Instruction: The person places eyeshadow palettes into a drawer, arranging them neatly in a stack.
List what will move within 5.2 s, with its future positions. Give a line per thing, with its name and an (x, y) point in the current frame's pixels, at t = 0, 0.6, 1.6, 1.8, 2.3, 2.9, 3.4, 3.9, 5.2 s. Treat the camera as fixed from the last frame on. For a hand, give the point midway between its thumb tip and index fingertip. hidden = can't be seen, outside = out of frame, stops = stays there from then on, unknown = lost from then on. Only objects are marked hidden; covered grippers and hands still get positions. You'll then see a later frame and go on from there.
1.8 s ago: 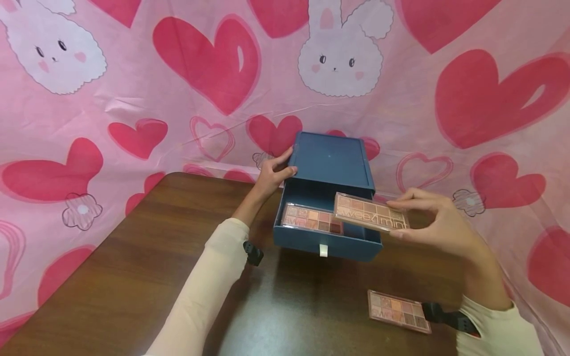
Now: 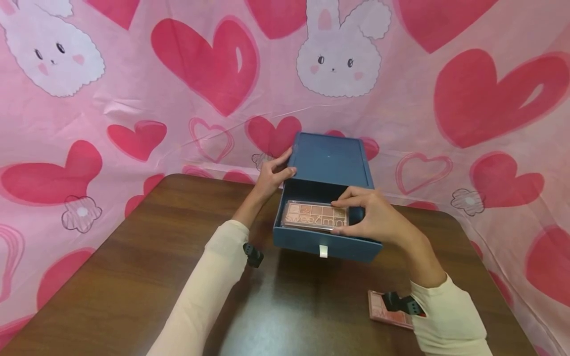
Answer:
pink and orange eyeshadow palette in a clear case: (395, 311) (395, 311) (395, 311) (395, 311) (395, 311) (395, 311) (401, 312) (401, 312) (403, 300)
right hand: (333, 222) (339, 217) (386, 228) (392, 243) (405, 285) (407, 314) (416, 320) (416, 321) (421, 311)

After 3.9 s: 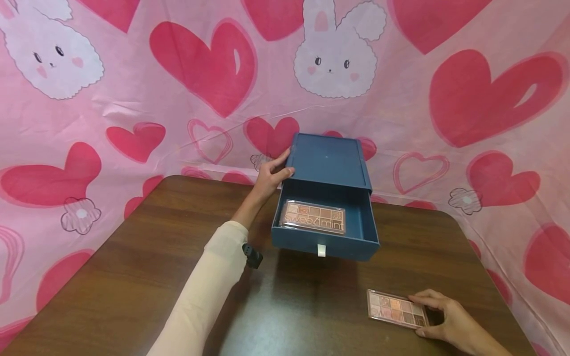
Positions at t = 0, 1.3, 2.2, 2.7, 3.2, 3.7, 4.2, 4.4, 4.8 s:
pink and orange eyeshadow palette in a clear case: (398, 311) (400, 298) (416, 277) (418, 263) (422, 252) (422, 242) (391, 229) (375, 223) (344, 215)
right hand: (414, 320) (418, 309) (439, 287) (443, 273) (448, 261) (451, 251) (415, 237) (398, 230) (364, 219)

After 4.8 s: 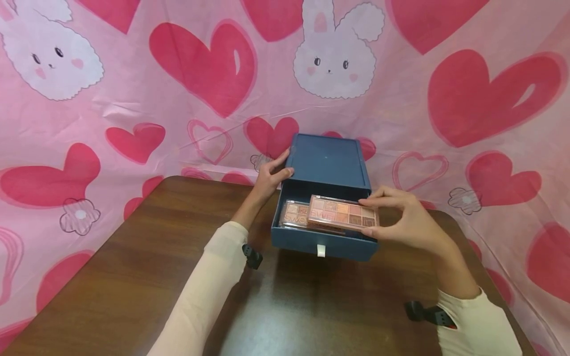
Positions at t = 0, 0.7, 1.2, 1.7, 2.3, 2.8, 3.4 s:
pink and orange eyeshadow palette in a clear case: (343, 215) (318, 212) stops
right hand: (363, 219) (337, 215) (335, 216) (338, 216) (353, 241) (323, 275) (305, 249)

